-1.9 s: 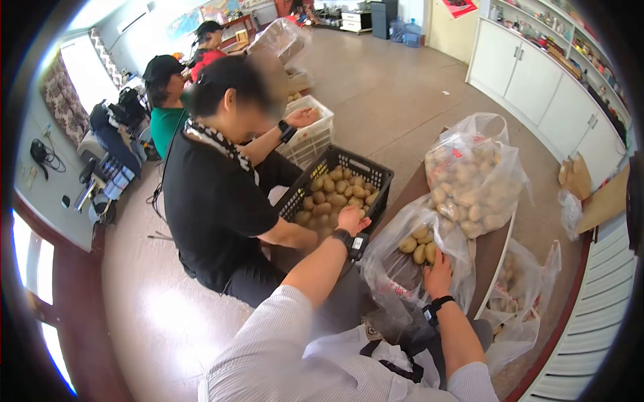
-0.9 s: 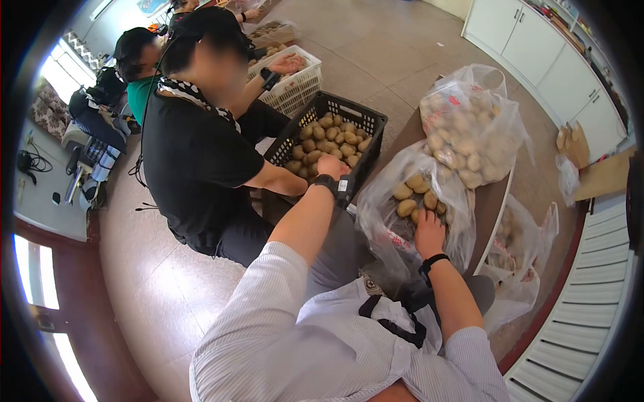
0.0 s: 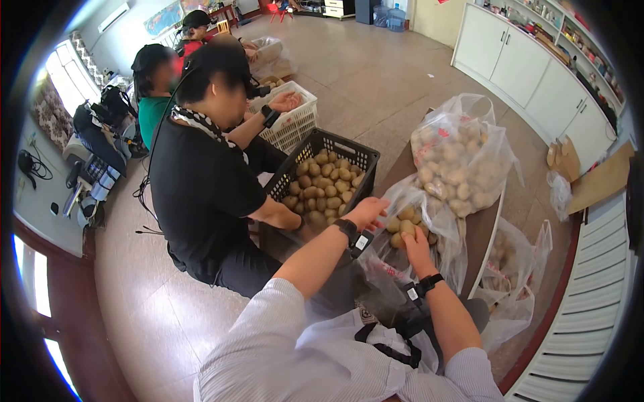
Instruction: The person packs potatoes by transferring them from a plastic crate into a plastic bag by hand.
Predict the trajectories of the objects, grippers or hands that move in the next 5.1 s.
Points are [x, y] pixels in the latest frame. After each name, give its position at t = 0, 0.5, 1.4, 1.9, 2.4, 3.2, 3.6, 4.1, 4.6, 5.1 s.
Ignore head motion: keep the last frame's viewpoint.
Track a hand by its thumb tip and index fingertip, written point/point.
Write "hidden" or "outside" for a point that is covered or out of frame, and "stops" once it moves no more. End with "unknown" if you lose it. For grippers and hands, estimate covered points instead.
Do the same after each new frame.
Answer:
yellow-brown potato: [408, 228] [393, 219] [345, 195] hidden hidden hidden hidden hidden hidden hidden
yellow-brown potato: hidden hidden hidden [414, 246] [397, 220] [365, 196] [344, 198] hidden hidden hidden
left hand: [387, 198]/[384, 202] [394, 201]/[393, 208] [345, 190]/[348, 188] [380, 190]/[380, 195] [401, 204]/[402, 215] [367, 184]/[369, 189] [344, 188]/[345, 190] [342, 194]/[347, 194] [344, 193]/[345, 195] [382, 190]/[382, 192]
right hand: [405, 230]/[406, 224] [405, 229]/[406, 229] [424, 262]/[427, 249] [412, 245]/[414, 239] [399, 222]/[404, 215] [459, 235]/[467, 230] [443, 238]/[454, 226] [435, 252]/[442, 238] [434, 255]/[435, 249] [424, 247]/[434, 237]

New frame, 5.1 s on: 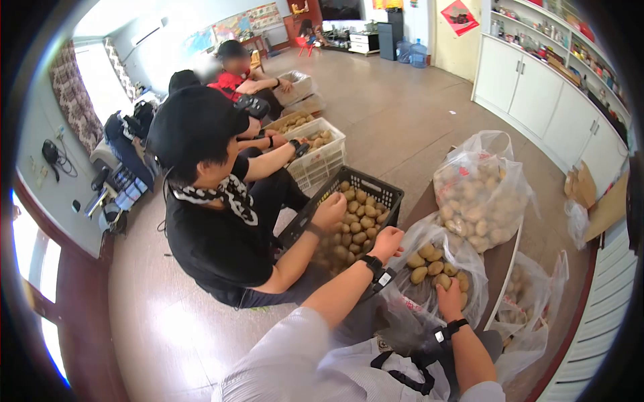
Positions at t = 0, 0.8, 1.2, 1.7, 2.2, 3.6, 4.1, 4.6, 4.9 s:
yellow-brown potato: [443, 281] [411, 248] [381, 231] [367, 229] hidden hidden hidden hidden hidden
yellow-brown potato: [462, 281] [462, 281] [462, 281] [460, 277] [454, 282] [418, 266] [396, 234] hidden hidden
left hand: [402, 230]/[401, 231] [411, 233]/[414, 238] [379, 222]/[384, 223] [370, 224]/[372, 224] [369, 234]/[359, 237] [425, 254]/[422, 257] [394, 222]/[396, 224] [372, 226]/[371, 226] [366, 225]/[369, 226]
right hand: [440, 284]/[449, 275] [425, 259]/[429, 255] [453, 283]/[464, 270] [455, 291]/[465, 271] [453, 292]/[460, 275] [420, 267]/[419, 255] [448, 292]/[458, 282] [450, 304]/[459, 292] [451, 298]/[460, 288]

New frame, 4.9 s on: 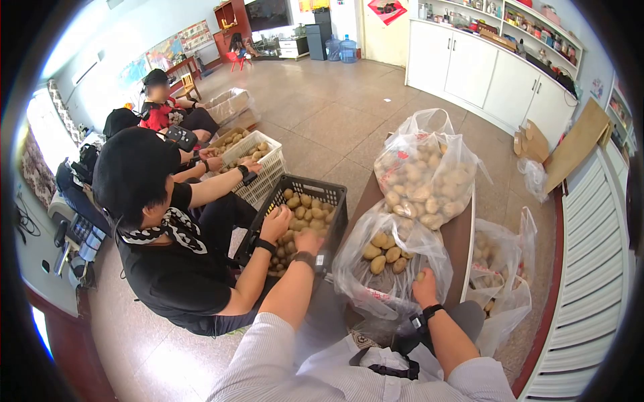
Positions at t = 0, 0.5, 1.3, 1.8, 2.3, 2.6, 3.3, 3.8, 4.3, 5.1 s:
yellow-brown potato: [421, 276] [422, 273] [374, 250] [353, 236] [322, 231] hidden hidden hidden hidden hidden
yellow-brown potato: [377, 264] [377, 264] [377, 264] [377, 264] [376, 265] [379, 267] [386, 261] [367, 246] [356, 240] [335, 233]
left hand: [314, 228]/[318, 228] [319, 240]/[313, 240] [360, 230]/[363, 240] [348, 224]/[353, 230] [318, 224]/[322, 224] [315, 230]/[317, 228] [349, 228]/[350, 231] [363, 232]/[367, 242] [354, 228]/[357, 233] [330, 224]/[335, 227]
right hand: [417, 279]/[423, 268] [415, 274]/[422, 263] [374, 249]/[372, 253] [376, 267]/[380, 263] [379, 270]/[378, 257] [380, 279]/[376, 268] [383, 264]/[385, 250] [365, 245]/[367, 236] [380, 251]/[384, 244] [394, 272]/[397, 252]

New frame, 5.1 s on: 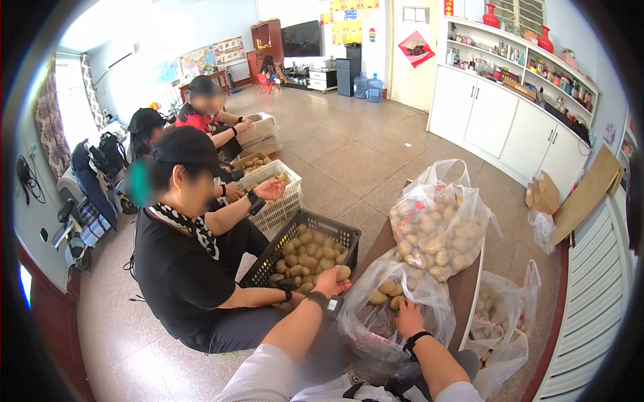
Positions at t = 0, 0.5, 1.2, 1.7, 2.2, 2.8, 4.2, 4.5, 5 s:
yellow-brown potato: [397, 301] [394, 306] [383, 322] [393, 317] [378, 310] [368, 295] hidden hidden hidden
yellow-brown potato: hidden hidden hidden hidden hidden hidden [403, 320] [402, 319] [389, 306]
left hand: [338, 263]/[343, 267] [334, 264]/[339, 267] [329, 266]/[333, 267] [328, 276]/[326, 279] [348, 269]/[350, 273] [368, 280]/[367, 286] [321, 265]/[326, 267] [318, 267]/[324, 269] [334, 265]/[336, 269]
right hand: [397, 317]/[402, 298] [397, 316]/[396, 301] [389, 321]/[387, 314] [391, 324]/[395, 314] [377, 314]/[384, 313] [375, 305]/[381, 295] [400, 323]/[403, 312] [397, 319]/[403, 313] [393, 313]/[397, 314]

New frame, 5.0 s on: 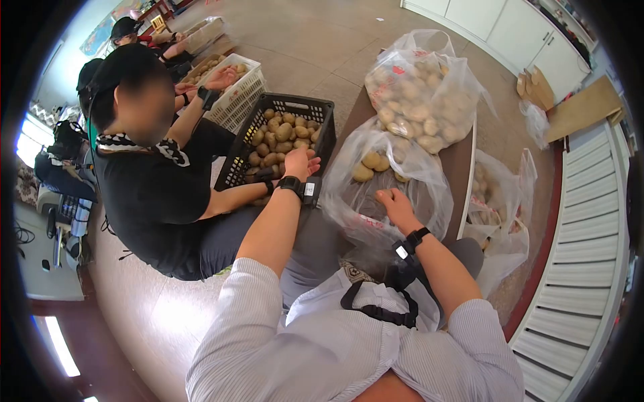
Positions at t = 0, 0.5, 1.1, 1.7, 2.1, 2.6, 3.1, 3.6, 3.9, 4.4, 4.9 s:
yellow-brown potato: [374, 182] [353, 164] [315, 151] [314, 152] [307, 154] hidden hidden hidden hidden hidden hidden
yellow-brown potato: [362, 173] [362, 173] [362, 173] [355, 184] [371, 196] [381, 205] [383, 210] stops
left hand: [304, 142]/[308, 146] [342, 144]/[347, 156] [309, 141]/[314, 143] [307, 143]/[311, 143] [306, 146]/[309, 146] [299, 161]/[297, 166] [304, 143]/[305, 144] outside/[296, 396] outside outside outside
right hand: [380, 190]/[385, 192] [357, 161]/[353, 164] [362, 176]/[368, 158] [353, 190]/[353, 170] [372, 201]/[370, 182] [387, 206]/[381, 193] [390, 214]/[382, 197] [389, 219]/[385, 199] [389, 218]/[386, 200] [387, 221]/[384, 203] [384, 221]/[386, 200]

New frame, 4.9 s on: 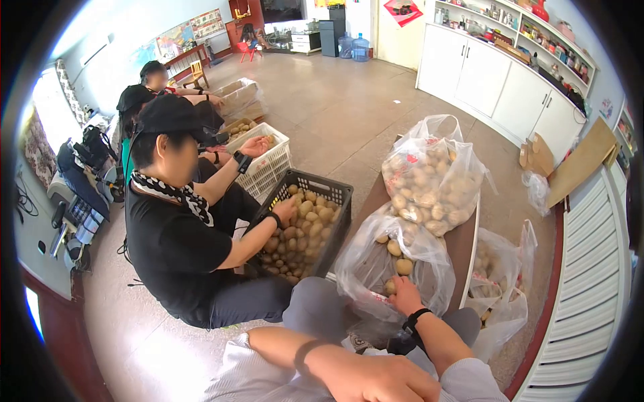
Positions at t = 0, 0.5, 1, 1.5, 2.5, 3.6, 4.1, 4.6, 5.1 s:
yellow-brown potato: [390, 286] [392, 289] [390, 289] [390, 289] [397, 269] [342, 230] [326, 233] [310, 237] hidden
left hand: outside outside outside outside [407, 242]/[407, 249] [333, 216]/[340, 220] [318, 221]/[326, 224] [301, 227]/[310, 229] [303, 232]/[306, 236]
right hand: [392, 295]/[394, 277] [391, 296]/[394, 279] [389, 297]/[393, 279] [391, 297]/[393, 280] [392, 272]/[396, 261] [388, 260]/[385, 264] [398, 272]/[396, 275] [398, 288]/[398, 290] [397, 286]/[399, 281]

